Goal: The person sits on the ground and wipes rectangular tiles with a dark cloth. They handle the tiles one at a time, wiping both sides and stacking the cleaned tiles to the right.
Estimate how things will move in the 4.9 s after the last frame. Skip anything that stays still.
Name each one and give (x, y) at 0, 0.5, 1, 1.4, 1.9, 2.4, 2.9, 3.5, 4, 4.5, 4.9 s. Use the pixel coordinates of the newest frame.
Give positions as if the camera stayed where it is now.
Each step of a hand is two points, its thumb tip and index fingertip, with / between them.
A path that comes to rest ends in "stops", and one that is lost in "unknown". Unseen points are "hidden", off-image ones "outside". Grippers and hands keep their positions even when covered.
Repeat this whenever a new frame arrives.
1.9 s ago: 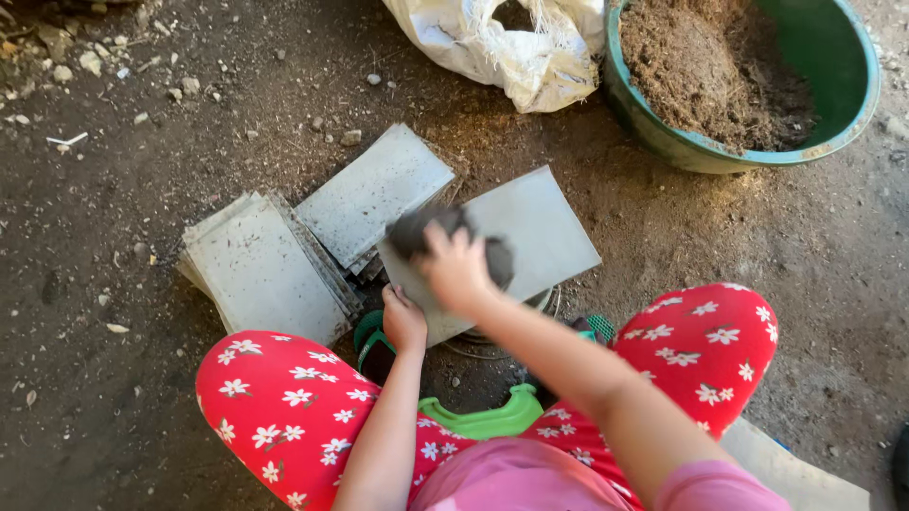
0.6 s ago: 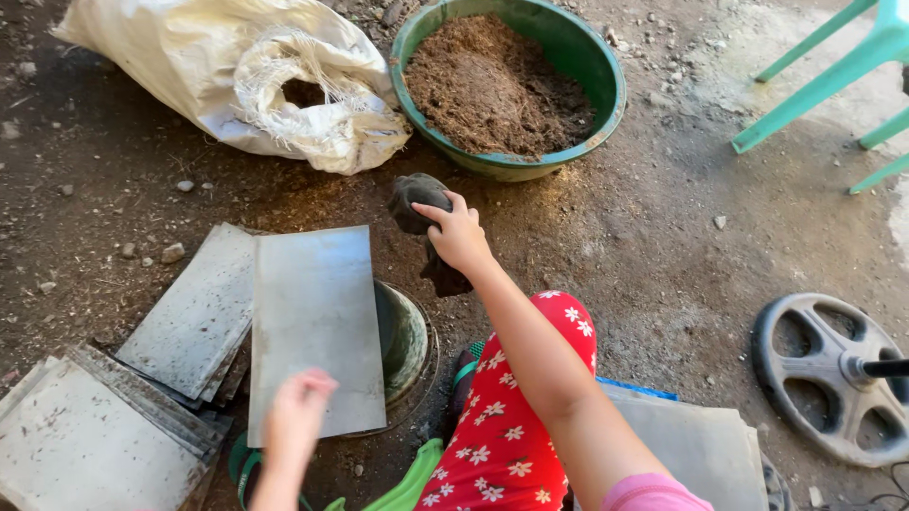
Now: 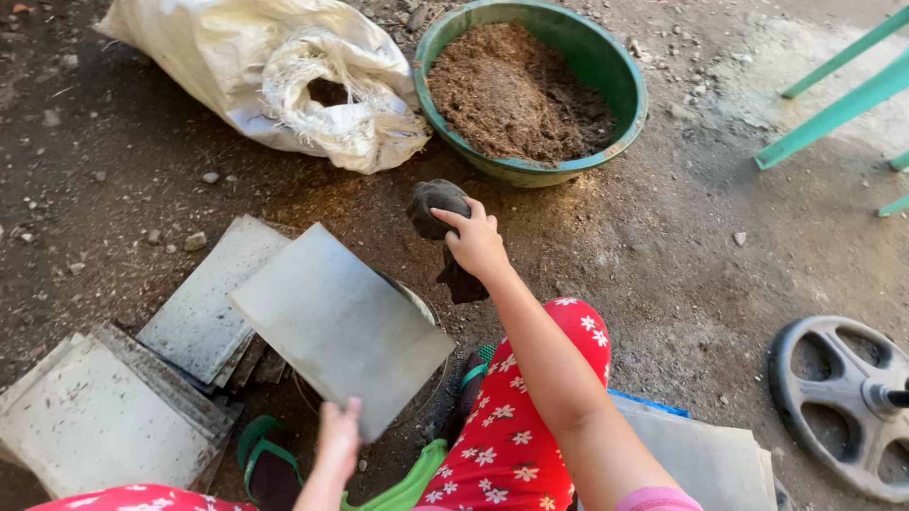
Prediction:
dark cloth: (446, 231) (449, 238) (430, 230) (301, 361) (457, 230) (342, 330) (460, 174) (374, 187) (410, 226) (310, 349) (345, 330)
gray rectangular tile: (341, 329) (359, 313) (369, 342) (386, 333) (369, 332) (361, 327) (303, 286) (301, 296) (259, 239) (209, 203) (159, 210)
left hand: (358, 395)/(358, 403) (285, 314)/(241, 303) (296, 395)/(294, 399) (280, 389)/(284, 378) (273, 379)/(281, 374) (267, 382)/(276, 374) (214, 357)/(218, 352) (216, 358)/(223, 358) (175, 364)/(188, 365) (195, 347)/(201, 328) (198, 349)/(197, 338)
right hand: (451, 237)/(433, 212) (454, 242)/(436, 217) (437, 244)/(415, 219) (300, 392)/(273, 384) (429, 218)/(426, 202) (354, 359)/(334, 347) (479, 177)/(464, 147) (386, 221)/(356, 198) (429, 204)/(416, 179) (324, 328)/(301, 294) (329, 321)/(323, 286)

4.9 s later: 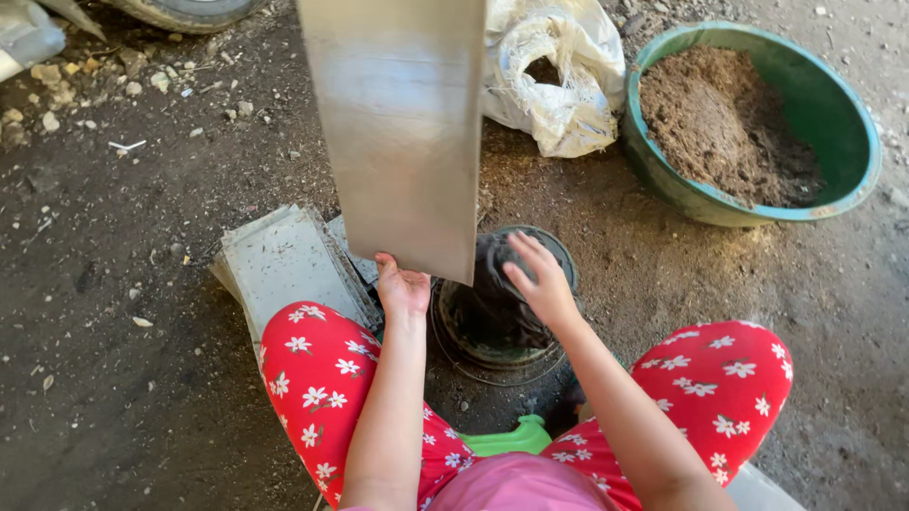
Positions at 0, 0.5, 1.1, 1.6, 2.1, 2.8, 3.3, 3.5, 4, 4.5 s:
dark cloth: (500, 284) (500, 284) (500, 284) (500, 284) (500, 284) (514, 275) (519, 273) (515, 270) (574, 205) (506, 268)
gray rectangular tile: (401, 128) (744, 240) outside outside hidden hidden hidden hidden hidden hidden
gray rectangular tile: (288, 270) (288, 270) (288, 270) (288, 270) (288, 270) (288, 270) (273, 285) (288, 226) (484, 254) (497, 279)
left hand: (383, 252)/(384, 242) (444, 251)/(446, 249) (369, 218)/(380, 227) (382, 234)/(386, 233) (389, 297)/(381, 292) (356, 338)/(358, 334) (318, 314)/(305, 319) (328, 293)/(312, 289) (443, 316)/(440, 304) (442, 358)/(439, 350)
right hand: (506, 269)/(510, 237) (775, 311)/(761, 298) outside outside (640, 324)/(645, 292) (505, 296)/(501, 274) (502, 298)/(497, 273) (513, 290)/(505, 265) (579, 217)/(568, 189) (499, 297)/(485, 279)

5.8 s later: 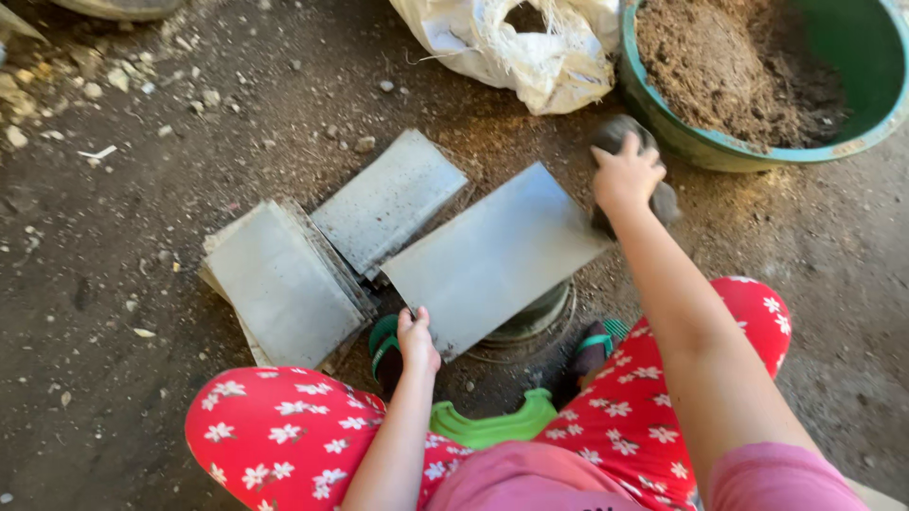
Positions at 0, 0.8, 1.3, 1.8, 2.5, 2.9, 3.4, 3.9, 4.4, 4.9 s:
dark cloth: (628, 170) (649, 171) (573, 159) (684, 152) (648, 176) (458, 266) (603, 188) (469, 261) (666, 189) (452, 123)
gray rectangular tile: (497, 258) (486, 253) (491, 252) (493, 261) (475, 255) (496, 252) (495, 264) (495, 255) (492, 252) (504, 208)
left hand: (421, 304)/(420, 299) (424, 327)/(413, 323) (563, 144)/(593, 145) (538, 201)/(535, 161) (416, 235)/(371, 240) (397, 281)/(388, 286) (402, 292)/(395, 298) (401, 283)/(389, 287) (393, 259)/(397, 263) (389, 206)/(389, 200)
right hand: (600, 177)/(587, 157) (647, 176)/(640, 150) (593, 188)/(582, 157) (675, 164)/(688, 121) (645, 185)/(642, 144) (450, 279)/(426, 263) (588, 182)/(588, 164) (463, 292)/(440, 270) (654, 186)/(651, 160) (469, 179)/(434, 152)

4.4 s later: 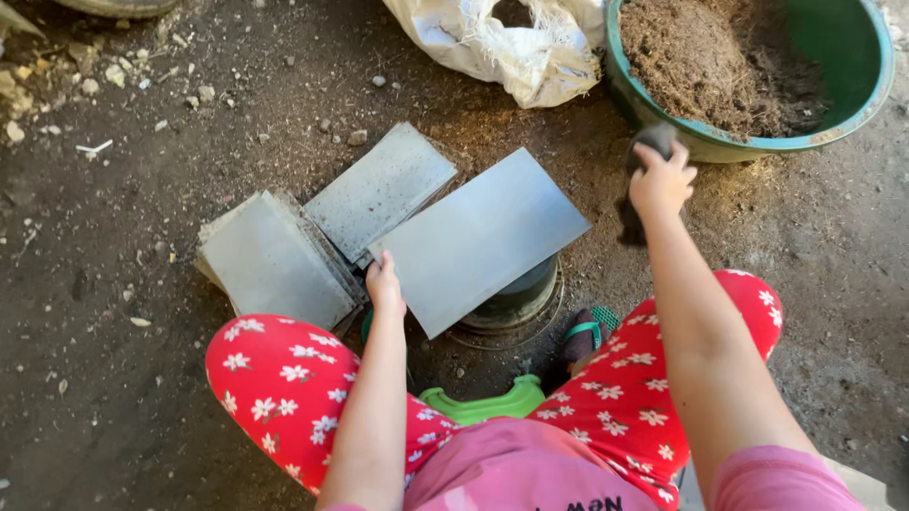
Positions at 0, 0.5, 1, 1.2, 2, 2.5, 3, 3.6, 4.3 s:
dark cloth: (648, 177) (428, 104) (623, 127) (623, 171) (597, 219) (642, 197) (447, 211) (607, 182) (477, 231)
gray rectangular tile: (480, 241) (486, 194) (476, 199) (471, 199) (460, 188) (484, 240) (488, 235) (484, 239) (485, 263)
left hand: (384, 248)/(388, 253) (376, 193)/(376, 187) (373, 214)/(373, 208) (367, 214)/(369, 214) (352, 212)/(353, 221) (425, 320)/(437, 310) (403, 275)/(408, 278) (415, 286)/(415, 285) (394, 279)/(392, 276)
right hand: (637, 175)/(634, 149) (448, 161)/(413, 135) (610, 146)/(595, 125) (640, 148)/(628, 122) (621, 205)/(617, 175) (669, 188)/(665, 151) (462, 219)/(435, 200) (591, 190)/(589, 183) (469, 249)/(448, 234)

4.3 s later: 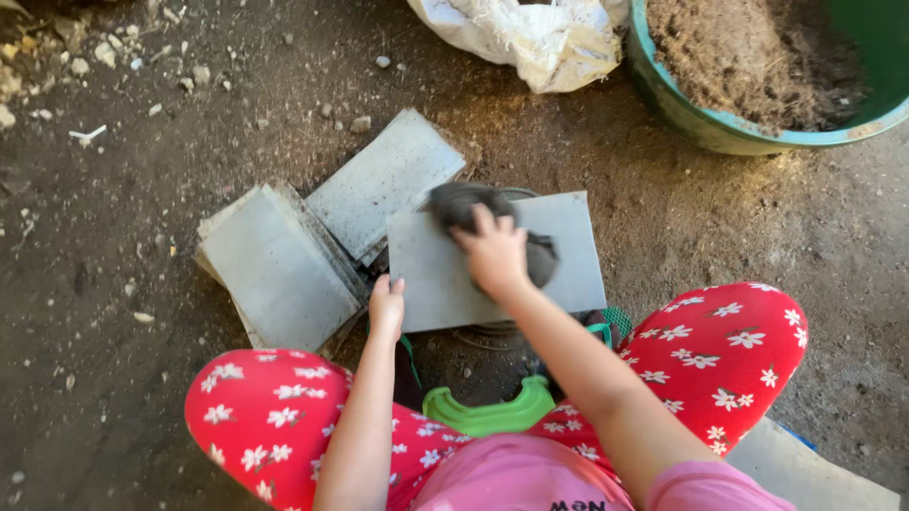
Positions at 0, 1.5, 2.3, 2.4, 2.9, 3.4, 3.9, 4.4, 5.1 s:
dark cloth: (487, 230) (643, 189) (451, 255) (500, 232) (595, 149) (483, 217) (639, 173) (491, 245) (578, 149)
gray rectangular tile: (494, 260) (497, 235) (496, 241) (489, 245) (491, 241) (502, 245) (496, 244) (491, 238) (458, 198)
left hand: (401, 276)/(398, 272) (432, 277)/(414, 268) (399, 279)/(396, 289) (401, 280)/(398, 286) (401, 274)/(398, 283) (406, 275)/(403, 279) (403, 272)/(401, 276) (401, 265)/(409, 266) (368, 256)/(368, 257)
right hand: (479, 249)/(457, 233) (648, 196)/(643, 166) (448, 278)/(427, 263) (492, 255)/(473, 237) (591, 172)/(581, 146) (463, 222)/(446, 209) (623, 182)/(619, 151) (494, 280)/(478, 255) (582, 193)/(575, 148)

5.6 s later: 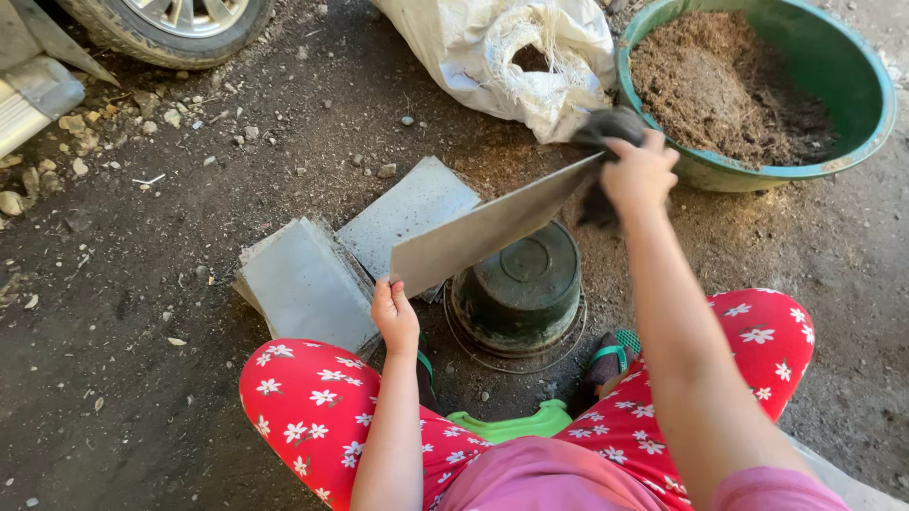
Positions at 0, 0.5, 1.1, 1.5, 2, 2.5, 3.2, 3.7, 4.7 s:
dark cloth: (608, 159) (544, 251) (535, 257) (529, 262) (529, 262) (529, 262) (552, 243) stops
gray rectangular tile: (490, 227) (417, 230) (545, 197) outside outside outside hidden hidden hidden
gray rectangular tile: (305, 288) (305, 288) (305, 288) (305, 288) (305, 288) (305, 288) (305, 288) (305, 288) (317, 223)
left hand: (395, 282)/(395, 281) (355, 287)/(361, 285) (446, 276)/(454, 269) (437, 250)/(437, 254) (388, 244)/(397, 258) (407, 267)/(395, 259) (382, 317)/(363, 324) (378, 328)/(376, 324) (333, 285)/(315, 281)
right hand: (606, 175)/(596, 154) (538, 258)/(547, 221) (537, 267)/(533, 256) outside outside outside (517, 260)/(528, 231) (524, 263)/(527, 239) (528, 277)/(520, 245)

